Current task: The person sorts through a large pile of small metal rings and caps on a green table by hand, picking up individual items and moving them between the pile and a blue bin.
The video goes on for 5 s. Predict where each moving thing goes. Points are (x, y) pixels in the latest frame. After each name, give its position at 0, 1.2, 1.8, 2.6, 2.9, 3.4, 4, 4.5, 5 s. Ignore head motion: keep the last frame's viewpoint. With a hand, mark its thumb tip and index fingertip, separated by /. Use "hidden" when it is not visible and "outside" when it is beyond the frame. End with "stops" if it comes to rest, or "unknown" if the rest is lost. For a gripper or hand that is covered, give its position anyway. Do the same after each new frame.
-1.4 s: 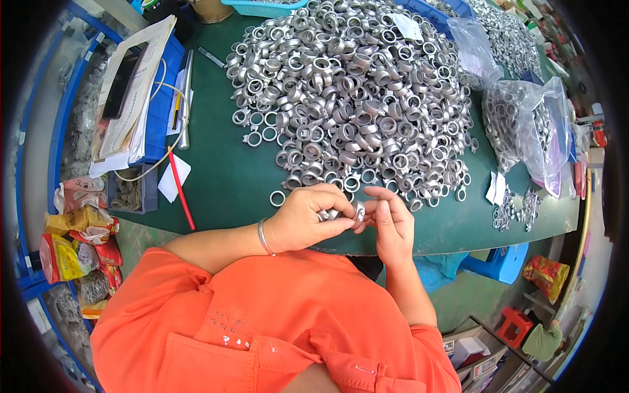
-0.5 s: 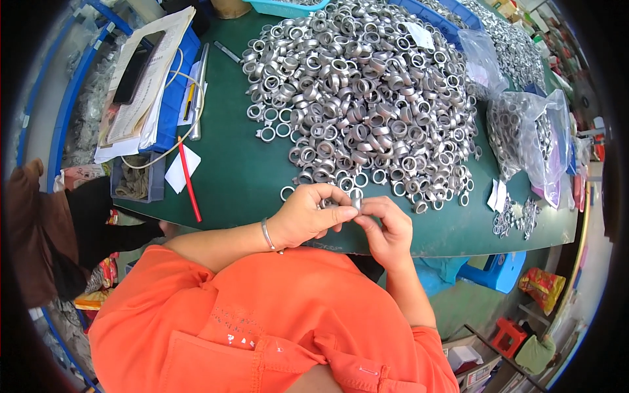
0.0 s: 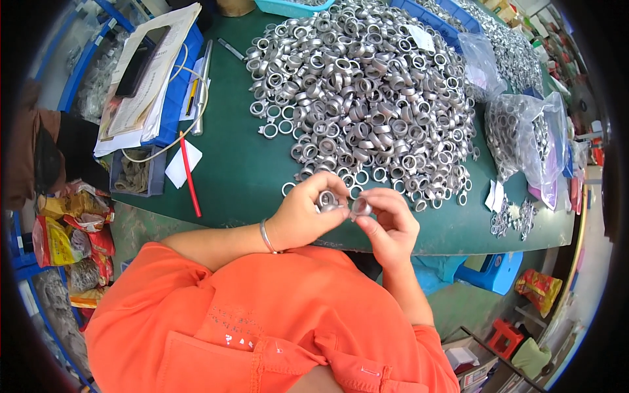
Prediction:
handful of metal rings: (327, 201) (332, 215) (324, 227) (326, 206) (320, 199) (395, 244) (440, 271) hidden hidden
silver metal ring: hidden (360, 206) (332, 215) hidden hidden hidden hidden hidden hidden
silver metal ring: (289, 190) (289, 190) (289, 190) (289, 190) (289, 190) (289, 190) (289, 190) (315, 192) hidden
silver metal ring: hidden hidden hidden hidden hidden hidden hidden (417, 203) (384, 219)
left hand: (346, 210)/(349, 197) (347, 220)/(352, 212) (329, 193)/(347, 212) (341, 213)/(344, 204) (337, 206)/(339, 198) (381, 221)/(393, 217) (337, 165)/(344, 149) (311, 202)/(305, 190) (372, 224)/(377, 218)
right hand: (357, 219)/(368, 198) (358, 214)/(355, 201) (349, 233)/(333, 221) (356, 206)/(365, 185) (353, 215)/(378, 191) (389, 196)/(378, 187) (456, 268)/(451, 258) (411, 209)/(418, 213) (374, 228)/(383, 222)

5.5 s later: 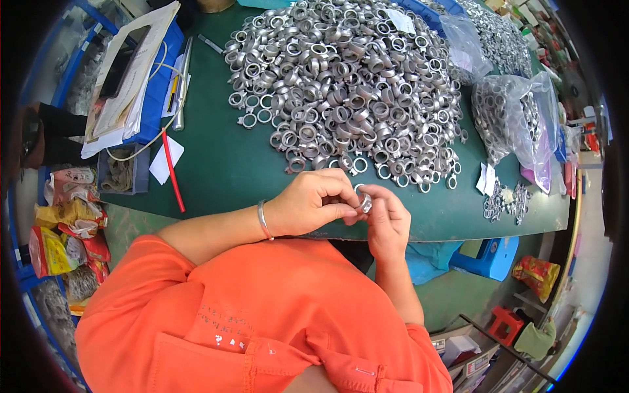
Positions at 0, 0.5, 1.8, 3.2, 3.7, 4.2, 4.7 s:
handful of metal rings: hidden hidden (322, 198) (312, 203) (302, 209) (306, 200) (308, 218)
silver metal ring: hidden hidden hidden hidden (349, 170) (343, 198) hidden
left hand: (350, 210)/(354, 203) (326, 181)/(329, 193) (341, 204)/(345, 201) (334, 207)/(340, 200) (316, 191)/(324, 196) (331, 210)/(334, 202) (325, 193)/(327, 205)
right hand: (370, 205)/(368, 192) (356, 201)/(364, 187) (358, 208)/(364, 206) (337, 213)/(351, 201) (348, 184)/(352, 179) (356, 193)/(348, 186) (371, 181)/(366, 171)

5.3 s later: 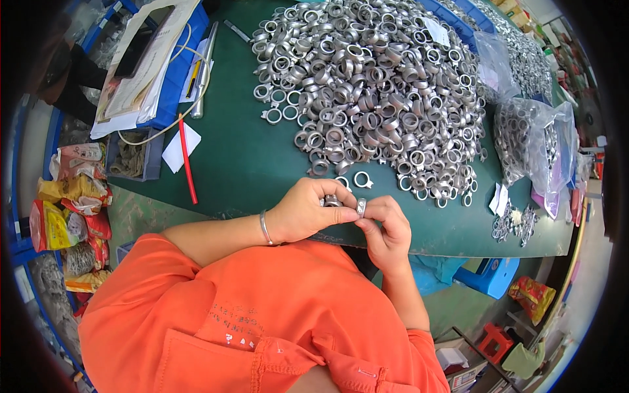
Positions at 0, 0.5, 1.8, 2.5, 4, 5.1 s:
handful of metal rings: (331, 201) (328, 197) (328, 202) (315, 216) (307, 184) (314, 202)
silver metal ring: (363, 179) (363, 179) (360, 202) hidden hidden hidden
left hand: (354, 214)/(353, 209) (351, 207)/(351, 205) (348, 216)/(351, 208) (325, 195)/(332, 205) (322, 178)/(319, 179) (326, 178)/(336, 186)
right hand: (358, 217)/(364, 213) (368, 220)/(383, 203) (371, 202)/(369, 194) (348, 214)/(347, 206) (338, 198)/(341, 191) (403, 160)/(406, 154)

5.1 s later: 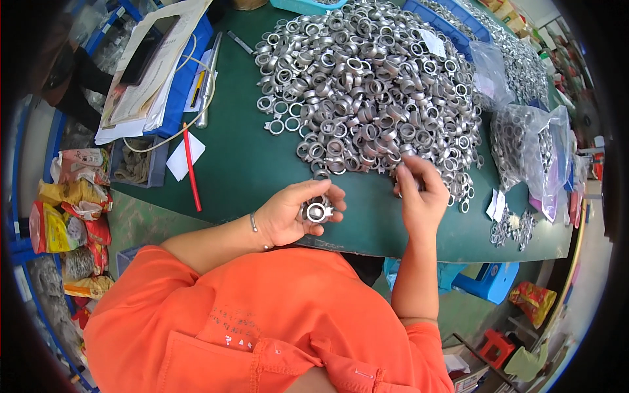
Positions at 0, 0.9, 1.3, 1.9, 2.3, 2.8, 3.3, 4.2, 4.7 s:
handful of metal rings: (316, 210) (328, 216) (318, 197) (439, 272) hidden hidden hidden hidden hidden
silver metal ring: hidden hidden hidden hidden hidden (438, 201) (404, 218) hidden hidden
silver metal ring: hidden hidden hidden hidden hidden hidden hidden (427, 199) (395, 207)
left hand: (327, 188)/(336, 195) (346, 226)/(350, 218) (339, 208)/(335, 198) (376, 212)/(382, 205) (375, 214)/(381, 211) (385, 226)/(390, 222) (394, 222)/(398, 214) (386, 207)/(388, 208) (387, 203)/(386, 208)
right hand: (401, 169)/(403, 163) (374, 203)/(356, 207) (358, 221)/(366, 200) (454, 271)/(455, 257) (450, 267)/(450, 265) (431, 206)/(436, 207) (395, 225)/(405, 221) (421, 200)/(436, 203) (413, 206)/(392, 216)

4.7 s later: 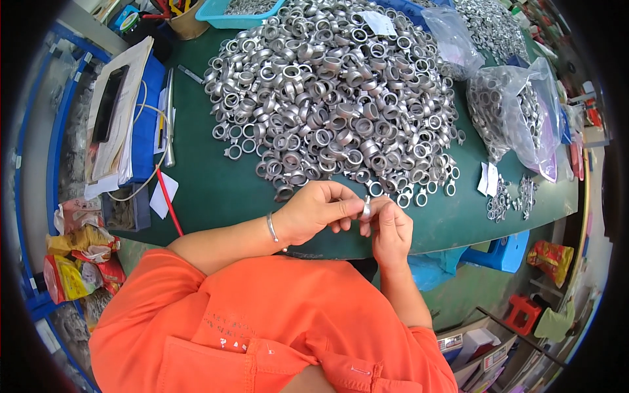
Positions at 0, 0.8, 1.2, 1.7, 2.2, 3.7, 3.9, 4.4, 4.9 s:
handful of metal rings: hidden (327, 219) (328, 218) (326, 219) (337, 220) (337, 214) (339, 219) (322, 216) (335, 231)
silver metal ring: hidden hidden (375, 190) (362, 218) hidden hidden hidden hidden hidden
left hand: (358, 205)/(358, 210) (342, 194)/(353, 208) (351, 210)/(354, 212) (349, 227)/(352, 223) (320, 183)/(359, 193) (336, 224)/(356, 190) (339, 229)/(359, 201) (342, 223)/(346, 219) (343, 210)/(349, 220)
right hand: (385, 204)/(366, 216) (362, 220)/(360, 217) (380, 201)/(387, 196) (368, 222)/(367, 216) (398, 200)/(408, 193) (349, 229)/(358, 221) (342, 229)/(349, 222) (353, 225)/(359, 219) (352, 231)/(358, 226)

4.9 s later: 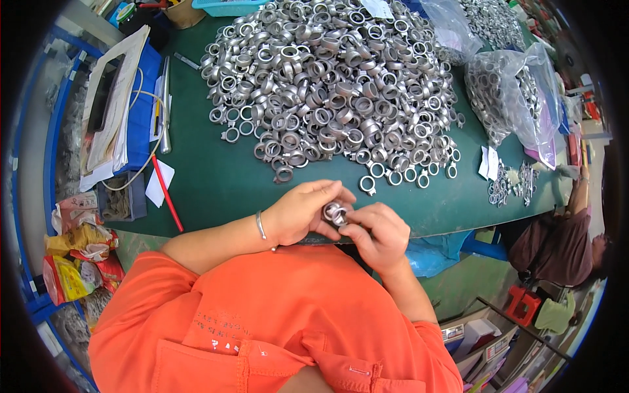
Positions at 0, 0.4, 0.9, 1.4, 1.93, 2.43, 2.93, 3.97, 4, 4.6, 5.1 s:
handful of metal rings: (335, 213) (320, 204) (322, 207) (316, 208) (310, 209) (319, 206) (320, 220) (321, 205) (321, 205) (317, 200) (313, 197)
silver metal ring: (367, 184) (355, 193) (352, 199) (361, 203) hidden hidden hidden hidden hidden hidden hidden
silver metal ring: hidden hidden hidden hidden (362, 179) (353, 202) hidden hidden hidden hidden hidden
left hand: (343, 191)/(349, 201) (342, 197)/(342, 197) (344, 210)/(347, 205) (342, 204)/(351, 203) (329, 195)/(340, 189) (342, 213)/(343, 208) (338, 196)/(339, 206) (343, 210)/(346, 206) (343, 210)/(345, 205) (342, 206)/(346, 197) (338, 198)/(346, 195)
right hand: (353, 212)/(359, 207) (357, 204)/(361, 200) (357, 205)/(373, 194) (354, 207)/(371, 210) (365, 188)/(369, 184) (359, 199)/(355, 186) (361, 189)/(359, 180) (366, 193)/(360, 188) (363, 197)/(358, 189) (361, 198)/(355, 188) (355, 203)/(355, 199)

